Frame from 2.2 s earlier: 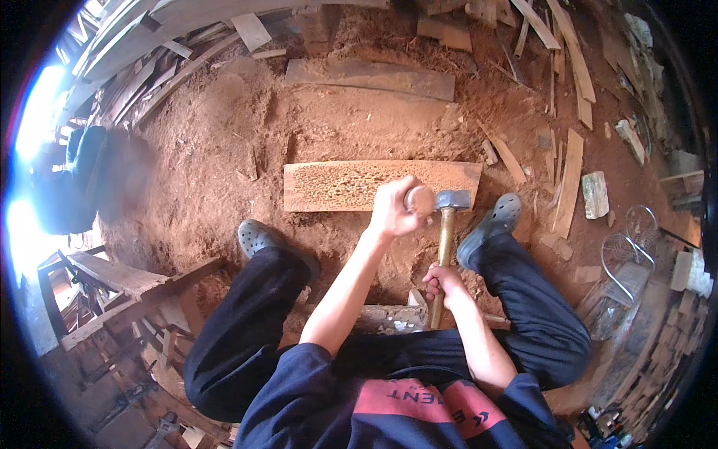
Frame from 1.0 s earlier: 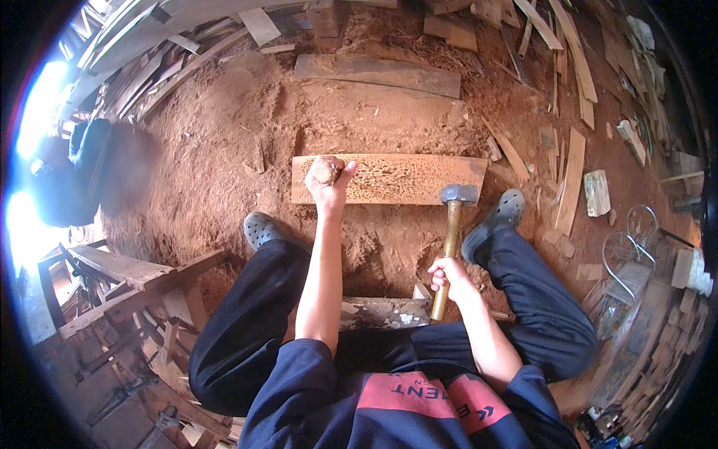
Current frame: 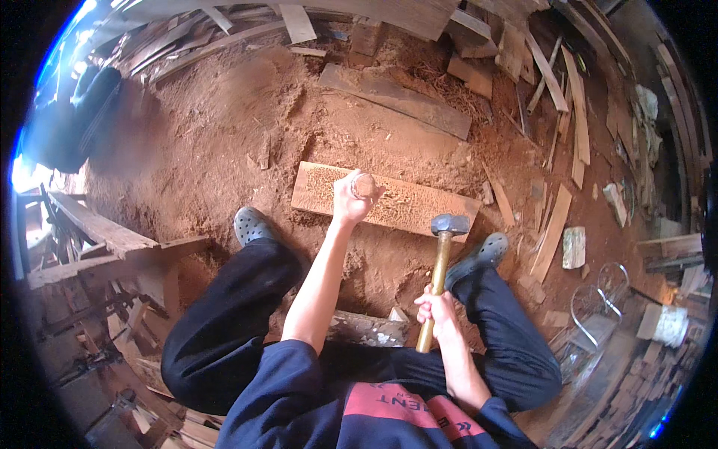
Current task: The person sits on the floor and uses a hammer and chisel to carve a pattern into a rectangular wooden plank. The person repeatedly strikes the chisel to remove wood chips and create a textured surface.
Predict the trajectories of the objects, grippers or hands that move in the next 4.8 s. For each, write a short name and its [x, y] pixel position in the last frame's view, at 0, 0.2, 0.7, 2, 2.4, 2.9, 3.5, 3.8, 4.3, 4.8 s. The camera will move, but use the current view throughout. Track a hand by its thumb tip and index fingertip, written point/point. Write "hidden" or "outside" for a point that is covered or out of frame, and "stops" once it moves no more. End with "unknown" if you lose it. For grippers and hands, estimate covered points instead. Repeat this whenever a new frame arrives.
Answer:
hammer with yellowish handle: [442, 260] [435, 245] [402, 231] [562, 253] [403, 230] [556, 314] [574, 242] [423, 239] [426, 222] [432, 244]
chisel with round wooden handle: [362, 186] [370, 191] [365, 190] [369, 194] [364, 193] [370, 191] [372, 190] [374, 190] [371, 191] [335, 169]
left hand: [385, 188]/[369, 186] [388, 191]/[374, 187] [384, 191]/[377, 183] [385, 195]/[374, 190] [383, 192]/[376, 189] [381, 191]/[376, 188] [383, 191]/[377, 187] [385, 193]/[379, 188] [384, 193]/[378, 187] [358, 174]/[347, 168]
right hand: [419, 298]/[427, 292] [416, 303]/[425, 298] [400, 288]/[409, 284] [456, 279]/[476, 279] [403, 283]/[410, 280] [446, 270]/[462, 274] [451, 272]/[475, 269] [418, 269]/[421, 269] [412, 283]/[420, 278] [422, 286]/[427, 285]

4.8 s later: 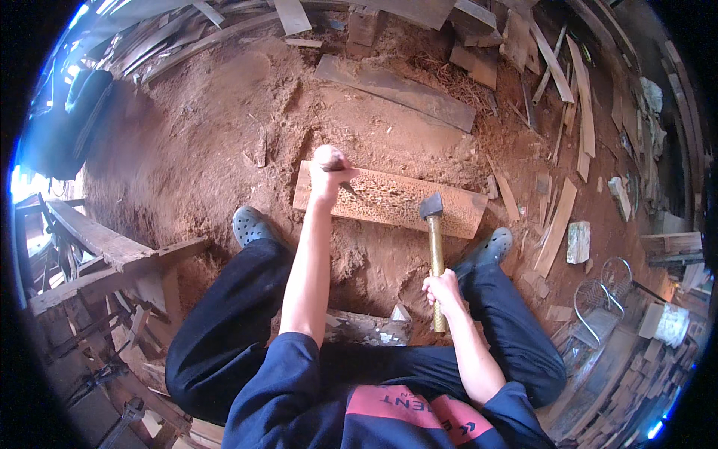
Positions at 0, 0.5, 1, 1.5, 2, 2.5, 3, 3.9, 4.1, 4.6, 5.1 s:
hammer with yellowish handle: [435, 242] [432, 245] [431, 247] [429, 246] [429, 247] [429, 245] [430, 229] [505, 296] [422, 229] [506, 295] [575, 290]
chisel with round wooden handle: [334, 167] [397, 205] [355, 168] [329, 170] [339, 177] [345, 176] [374, 191] [380, 190] [373, 192] stops
left hand: [359, 172]/[347, 166] [395, 204]/[395, 198] [377, 174]/[364, 167] [355, 170]/[340, 165] [366, 179]/[354, 177] [370, 182]/[358, 180] [388, 194]/[380, 185] [390, 193]/[385, 186] [388, 193]/[381, 187] stops
right hand: [425, 286]/[430, 284] [421, 285]/[421, 288] [419, 285]/[420, 288] [417, 285]/[420, 285] [420, 284]/[419, 288] [415, 283]/[419, 283] [421, 282]/[429, 280] [429, 286]/[437, 287] [414, 283]/[420, 283] [433, 278]/[442, 282] [460, 286]/[478, 289]

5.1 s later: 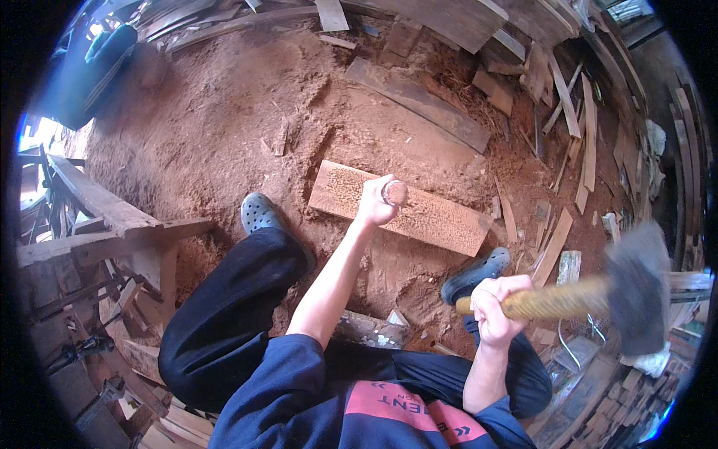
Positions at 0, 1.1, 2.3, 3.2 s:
hammer with yellowish handle: [578, 297] [413, 231] [426, 263] [424, 270]
chisel with round wooden handle: [394, 193] [385, 197] [342, 171] [448, 240]
left hand: [407, 198]/[398, 193] [408, 194]/[403, 186] [350, 162]/[338, 155] [452, 249]/[454, 234]
right hand: [476, 289]/[493, 292] [418, 274]/[422, 266] [423, 297]/[423, 304] [421, 292]/[420, 300]

